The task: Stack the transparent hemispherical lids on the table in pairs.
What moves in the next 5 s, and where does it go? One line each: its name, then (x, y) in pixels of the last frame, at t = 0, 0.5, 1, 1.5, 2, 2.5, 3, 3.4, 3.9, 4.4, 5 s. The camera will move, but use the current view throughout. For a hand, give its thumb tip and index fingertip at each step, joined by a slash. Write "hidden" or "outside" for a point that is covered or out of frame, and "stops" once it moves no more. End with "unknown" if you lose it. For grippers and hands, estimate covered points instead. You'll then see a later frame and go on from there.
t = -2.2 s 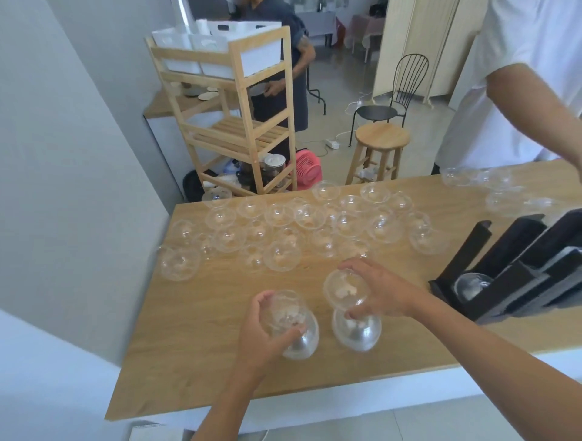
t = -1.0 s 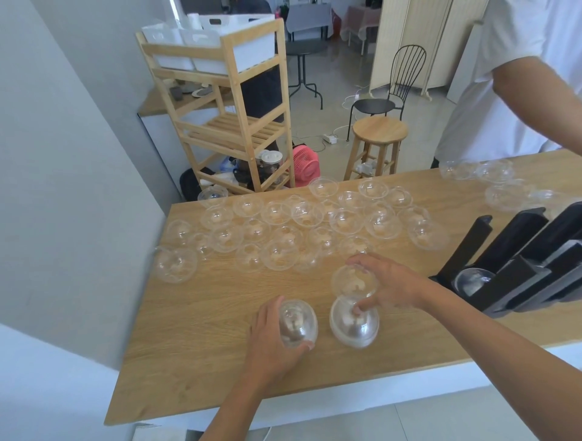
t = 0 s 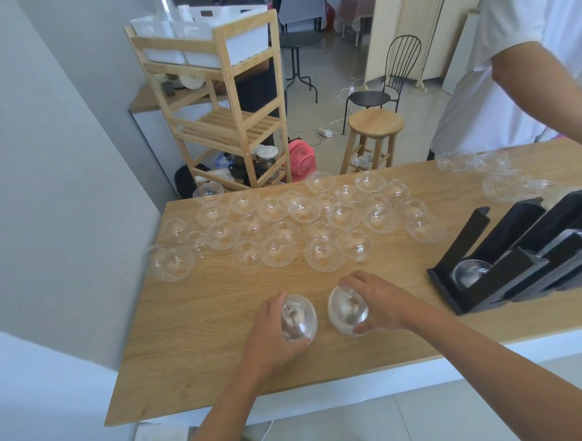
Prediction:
clear dome lid: (277, 251) (277, 251) (281, 248) (284, 246) (282, 250) (280, 289) (294, 319) (299, 314) (298, 316) hidden hidden
clear dome lid: (324, 254) (324, 254) (317, 255) (319, 254) (323, 247) (356, 276) (361, 309) (359, 307) (359, 307) hidden hidden
left hand: (312, 342)/(286, 290) (276, 292)/(255, 249) (264, 267)/(295, 230) (266, 251)/(294, 231) (287, 268)/(293, 229) (296, 312)/(263, 276) (310, 341)/(276, 303) (316, 339)/(291, 289) (319, 346)/(281, 279) (212, 299)/(189, 268) (158, 282)/(146, 248)
right hand: (353, 332)/(336, 281) (332, 274)/(329, 235) (326, 277)/(299, 235) (330, 277)/(300, 244) (325, 271)/(313, 229) (346, 307)/(359, 261) (354, 339)/(363, 290) (351, 335)/(352, 281) (353, 348)/(354, 270) (292, 290)/(290, 247) (205, 272)/(200, 241)

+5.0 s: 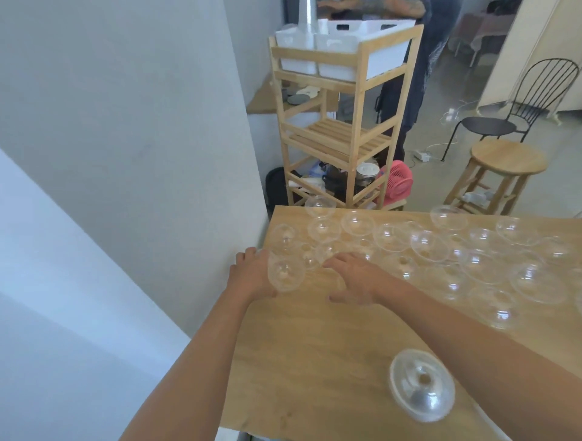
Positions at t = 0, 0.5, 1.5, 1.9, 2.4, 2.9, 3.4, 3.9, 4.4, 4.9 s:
clear dome lid: hidden hidden (288, 294) (301, 298) (426, 363) (435, 385) (439, 385) (442, 383) (442, 383) hidden
clear dome lid: (286, 273) (276, 271) (321, 303) (344, 292) (446, 289) (525, 357) (531, 400) (519, 396) (520, 394) hidden
left hand: (276, 293)/(268, 254) (259, 266)/(265, 243) (290, 316)/(287, 273) (311, 318)/(297, 280) (440, 405)/(428, 337) (451, 415)/(420, 344) (461, 427)/(419, 342) (456, 425)/(424, 342) (456, 431)/(426, 340) (377, 329)/(355, 289)
right hand: (326, 296)/(322, 261) (275, 292)/(274, 245) (325, 327)/(317, 287) (341, 314)/(331, 270) (444, 317)/(448, 269) (524, 397)/(537, 334) outside/(547, 372) outside/(514, 358) outside/(515, 356) (500, 358)/(482, 300)

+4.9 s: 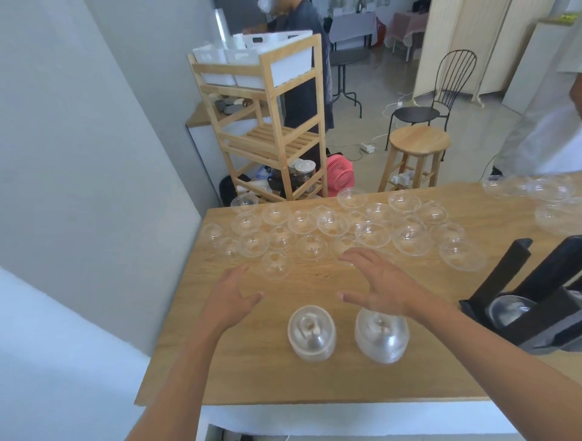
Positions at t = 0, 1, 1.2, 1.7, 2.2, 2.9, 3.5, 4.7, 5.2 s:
clear dome lid: (214, 235) (214, 235) (214, 234) (212, 246) (204, 242) (271, 266) (316, 326) (317, 327) (311, 328)
clear dome lid: (245, 203) (245, 203) (245, 203) (238, 203) (233, 198) (294, 183) (380, 276) (382, 322) (380, 321)
left hand: (262, 294)/(247, 265) (198, 243)/(197, 221) (204, 242)/(203, 219) (207, 252)/(203, 231) (205, 249)/(193, 229) (280, 287)/(265, 248) (325, 346)/(307, 298) (323, 348)/(310, 297) (326, 335)/(303, 275)
right hand: (338, 294)/(336, 254) (220, 227)/(231, 210) (219, 217)/(230, 201) (220, 210)/(230, 188) (221, 210)/(226, 188) (280, 195)/(295, 174) (363, 305)/(374, 258) (369, 351)/(385, 295) (370, 352)/(397, 290)

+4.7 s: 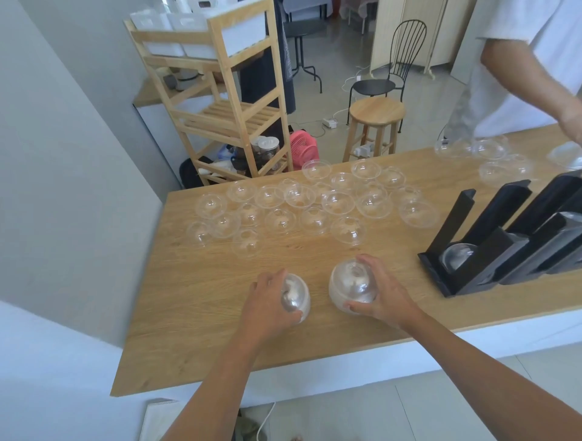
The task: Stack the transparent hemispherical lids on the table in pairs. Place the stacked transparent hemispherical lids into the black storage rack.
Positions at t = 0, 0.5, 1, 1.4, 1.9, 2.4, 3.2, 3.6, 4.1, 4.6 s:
stack of large clear dome lids: (352, 289) (352, 289) (352, 289) (348, 285) (348, 281) (352, 264) (354, 257) (372, 228) (547, 123) outside
left hand: (300, 312)/(284, 266) (302, 298)/(275, 246) (343, 248)/(324, 238) (357, 270)/(340, 268) (357, 268)/(346, 272) (353, 246)/(348, 258) (353, 236)/(354, 252) (370, 207)/(371, 221) (566, 89)/(530, 114) outside
right hand: (343, 308)/(355, 256) (344, 308)/(365, 250) (365, 266)/(373, 278) (358, 274)/(364, 285) (362, 272)/(362, 286) (359, 254)/(358, 266) (359, 256)/(361, 264) (382, 226)/(378, 234) outside/(569, 127) outside

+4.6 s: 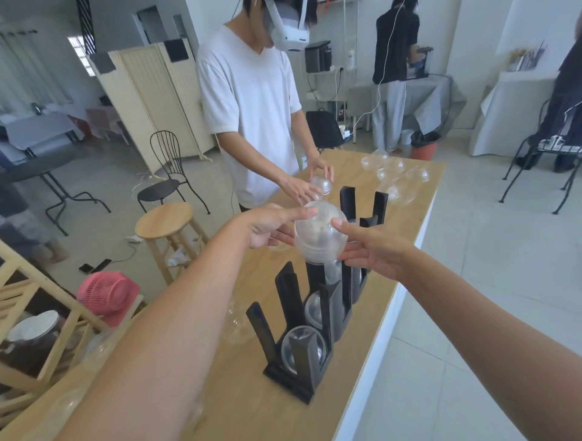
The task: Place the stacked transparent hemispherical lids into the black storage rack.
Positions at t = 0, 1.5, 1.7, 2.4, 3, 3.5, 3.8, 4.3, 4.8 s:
stack of large clear dome lids: (320, 232) (321, 282) (319, 287) stops
left hand: (320, 214)/(310, 225) (316, 265)/(315, 278) (314, 267)/(312, 285) (313, 271)/(306, 281) (314, 277)/(306, 286) (311, 281)/(309, 289) (311, 277)/(309, 288) (287, 257)/(286, 259) (310, 255)/(305, 278)
right hand: (333, 224)/(333, 239) (332, 277)/(346, 291) (334, 284)/(341, 298) (335, 285)/(348, 297) (337, 291)/(346, 300) (342, 305)/(341, 310) (337, 291)/(341, 304) (356, 265)/(360, 278) (336, 284)/(345, 309)

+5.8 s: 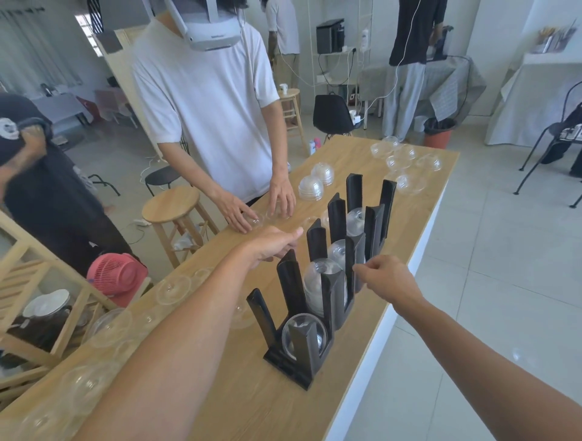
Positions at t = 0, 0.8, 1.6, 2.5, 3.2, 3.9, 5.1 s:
stack of small clear dome lids: hidden outside outside outside (138, 374) (269, 286) (283, 317)
left hand: (303, 230)/(299, 248) (123, 335)/(125, 333) outside outside (167, 307)/(184, 301) (270, 266)/(268, 260) (286, 293)/(283, 287)
right hand: (357, 264)/(362, 280) (197, 337)/(196, 308) outside outside (203, 297)/(214, 270) (296, 273)/(313, 286) (310, 313)/(317, 323)

